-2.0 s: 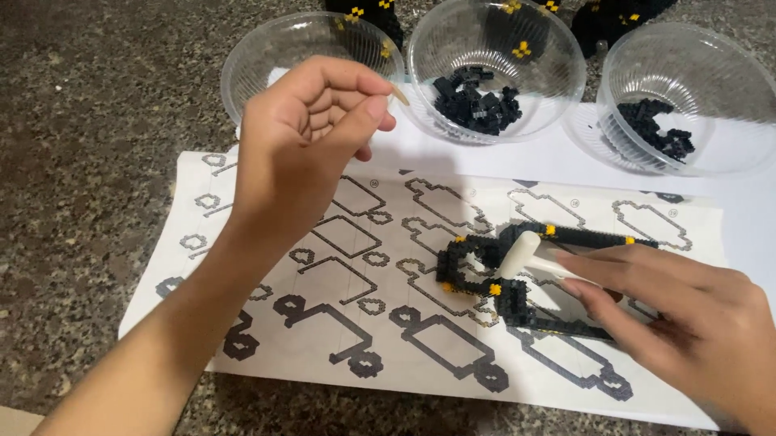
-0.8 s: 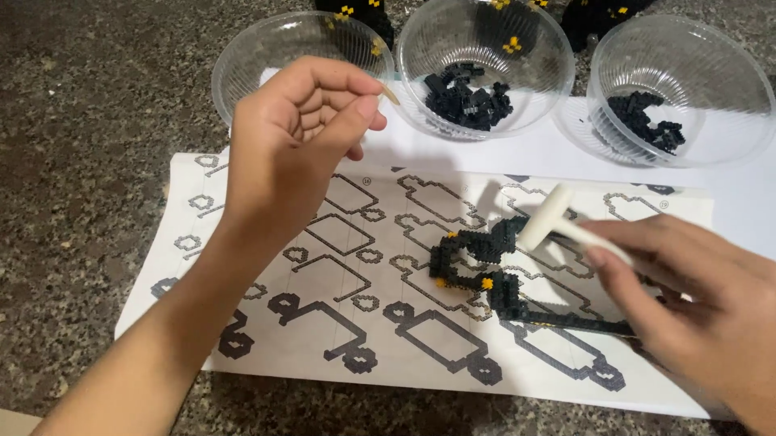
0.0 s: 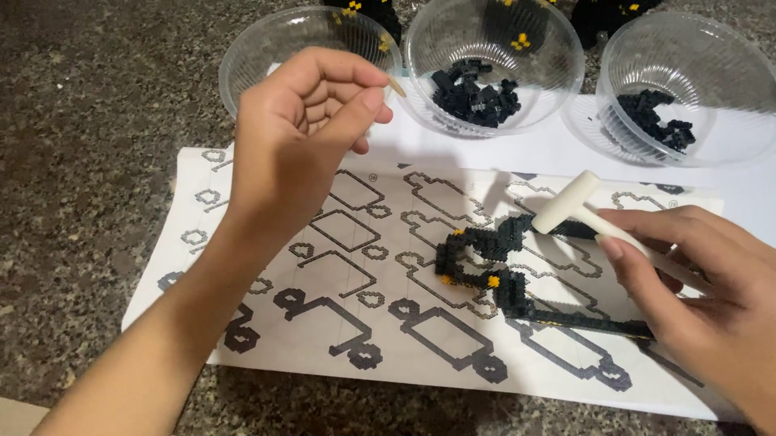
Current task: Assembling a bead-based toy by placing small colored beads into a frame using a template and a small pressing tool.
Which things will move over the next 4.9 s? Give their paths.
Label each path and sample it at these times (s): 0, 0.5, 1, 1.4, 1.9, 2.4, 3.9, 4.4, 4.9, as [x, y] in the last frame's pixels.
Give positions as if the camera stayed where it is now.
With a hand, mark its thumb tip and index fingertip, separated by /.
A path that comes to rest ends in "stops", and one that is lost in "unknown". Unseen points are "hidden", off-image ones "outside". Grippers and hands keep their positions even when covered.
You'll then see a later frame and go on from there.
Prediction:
small white plastic hammer: [589, 219] [574, 232] [551, 258] [547, 268] [547, 269] [600, 218] [696, 316] [633, 383] hidden
left hand: [376, 97]/[384, 84] [380, 102]/[391, 90] [380, 105]/[392, 93] [379, 104]/[391, 95] [403, 188]/[417, 195] [394, 190]/[425, 204] [439, 276]/[473, 208] [431, 179]/[438, 152] [407, 158]/[390, 186]
right hand: [612, 243]/[604, 218] [598, 258]/[585, 225] [585, 287]/[585, 268] [577, 289]/[600, 289] [579, 291]/[600, 293] [621, 242]/[609, 216] [639, 315]/[630, 323] [581, 352]/[670, 372] [582, 365]/[658, 368]

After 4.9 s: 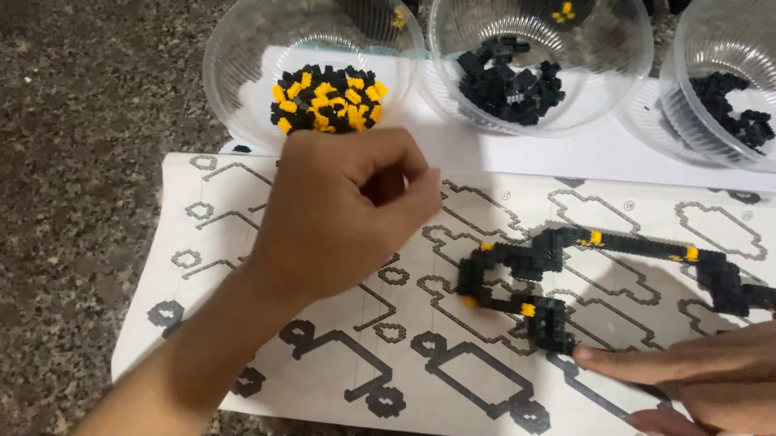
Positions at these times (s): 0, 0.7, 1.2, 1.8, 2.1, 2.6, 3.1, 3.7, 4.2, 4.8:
small white plastic hammer: hidden hidden [614, 432] [666, 434] [664, 434] [664, 435] outside outside outside outside
left hand: [436, 177]/[415, 214] [438, 202]/[418, 232] [434, 178]/[406, 214] [434, 181]/[403, 218] stops
right hand: [635, 410]/[731, 423] [619, 412]/outside [650, 424]/[606, 366] [620, 407]/[593, 386] [604, 394]/[599, 382] [603, 394]/[581, 372] [591, 393]/[637, 415] [608, 412]/[662, 429] [605, 415]/[580, 377] [594, 402]/[643, 417]

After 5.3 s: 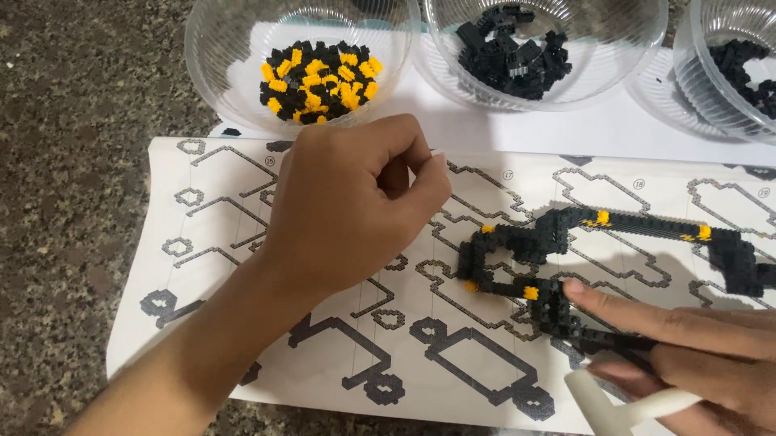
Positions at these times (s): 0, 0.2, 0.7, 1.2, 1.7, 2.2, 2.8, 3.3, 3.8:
small white plastic hammer: [643, 411] [628, 404] [635, 416] outside outside [616, 411] [595, 399] outside outside
black and yellow brick frame: [651, 225] [651, 225] [651, 225] [651, 225] [651, 225] [651, 225] [665, 222] [628, 194] [634, 228]
tiny yellow brick: [531, 293] [531, 293] [531, 293] [531, 293] [531, 293] hidden hidden [522, 264] [538, 304]
left hand: [433, 162]/[406, 198] [433, 161]/[405, 197] [440, 161]/[412, 198] [436, 162]/[408, 201] [489, 204]/[474, 197] [520, 276]/[538, 300] [527, 284]/[534, 302] [504, 265]/[493, 268] [523, 310]/[517, 298]
right hand: [596, 367]/[648, 385] [596, 370]/[600, 351] [603, 372]/[661, 387] [602, 402]/[679, 408] [619, 426]/outside [610, 393]/[598, 377] [611, 389]/[590, 370] outside [760, 231]/[728, 238]

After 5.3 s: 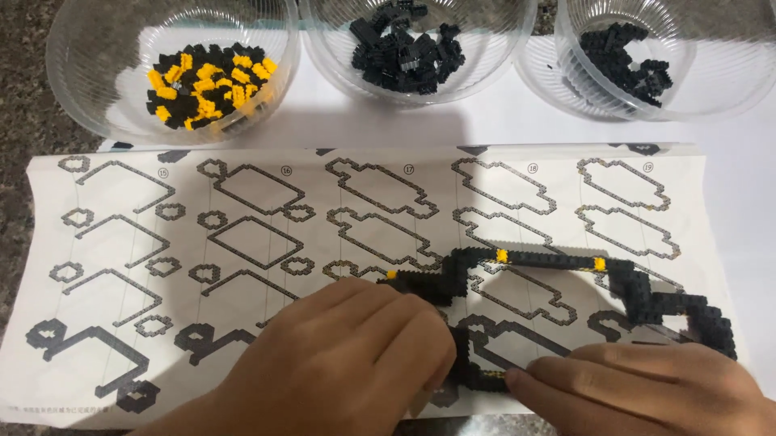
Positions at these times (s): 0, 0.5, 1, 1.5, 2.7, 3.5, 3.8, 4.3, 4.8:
black and yellow brick frame: [548, 259] [546, 259] [557, 266] [555, 272] [591, 309] [615, 331] [603, 323] [592, 309] [588, 301]
left hand: [443, 390]/[407, 384] [440, 319]/[415, 349] [432, 337]/[420, 371] [421, 325]/[419, 356] outside/[456, 414] outside/[419, 435] [476, 432]/[427, 432] [532, 434]/[461, 393] [524, 425]/[465, 384]
right hand: [527, 418]/[514, 385] [532, 402]/[513, 392] outside/[531, 415] outside/[523, 403] outside/[502, 398] outside/[480, 388] outside/[511, 396] outside/[535, 402] [523, 406]/[515, 387]

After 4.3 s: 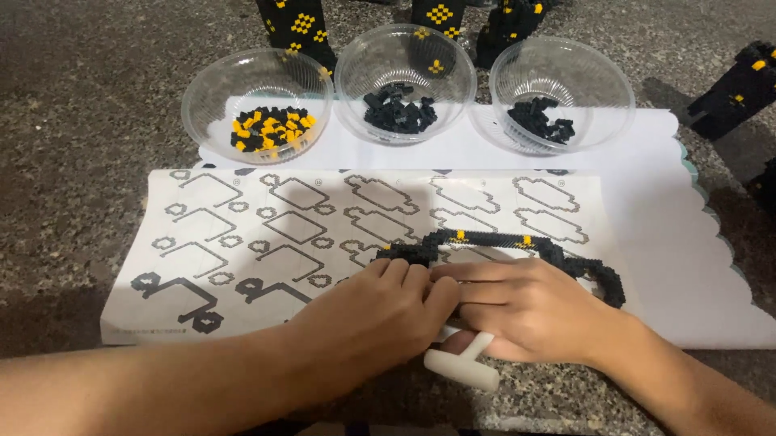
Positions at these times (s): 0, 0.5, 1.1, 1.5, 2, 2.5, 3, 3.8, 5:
small white plastic hammer: [470, 354] [464, 355] [465, 354] [464, 357] [466, 358] [562, 185] [587, 157] [581, 159] [615, 131]
tiny yellow brick: hidden hidden hidden hidden hidden hidden [424, 157] [430, 176] [441, 232]
left hand: [470, 333]/[425, 309] [466, 328]/[428, 305] [426, 298]/[423, 301] [436, 308]/[418, 309] [423, 295]/[428, 293] [411, 137]/[430, 137] [427, 159]/[434, 161] [438, 183]/[433, 181] [452, 237]/[439, 230]
right hand: [460, 344]/[475, 320] [465, 319]/[465, 317] [464, 322]/[471, 320] [471, 318]/[469, 320] [468, 320]/[478, 322] [519, 184]/[497, 251] [548, 146]/[509, 225] [543, 150]/[506, 227] [595, 116]/[598, 194]

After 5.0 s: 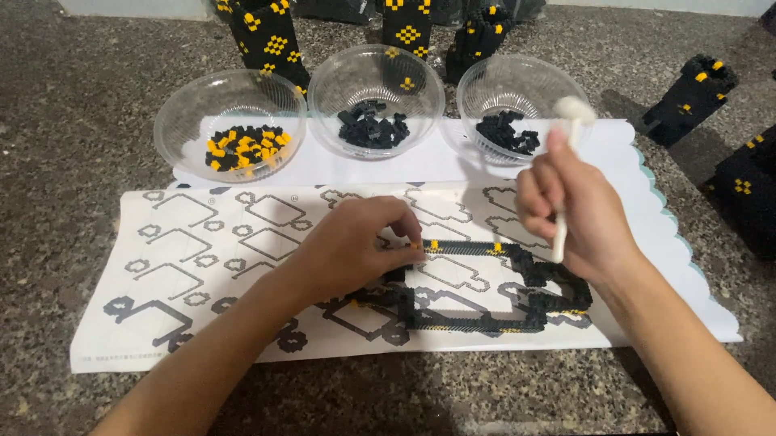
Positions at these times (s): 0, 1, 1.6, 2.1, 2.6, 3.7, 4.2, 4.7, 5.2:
small white plastic hammer: [570, 145] [520, 175] [481, 214] [466, 221] [464, 218] [462, 209] [475, 191] [501, 169] [509, 166]
black and yellow brick frame: [464, 247] [464, 247] [464, 247] [450, 247] [449, 244] [454, 241] stops
tiny yellow brick: [415, 246] [385, 196] [383, 193] [385, 196] hidden [378, 219] hidden hidden hidden
left hand: [425, 251]/[412, 244] [393, 201]/[391, 190] [389, 199]/[388, 185] [382, 202]/[389, 193] [390, 206]/[391, 204] [369, 219]/[388, 214] [372, 225]/[385, 219] stops
right hand: [551, 132]/[559, 205] [485, 180]/[488, 246] [464, 231]/[461, 210] [458, 252]/[464, 242] [458, 246]/[459, 234] [459, 227]/[454, 219] [467, 205]/[465, 199] [486, 182]/[480, 182] [496, 176]/[485, 173]

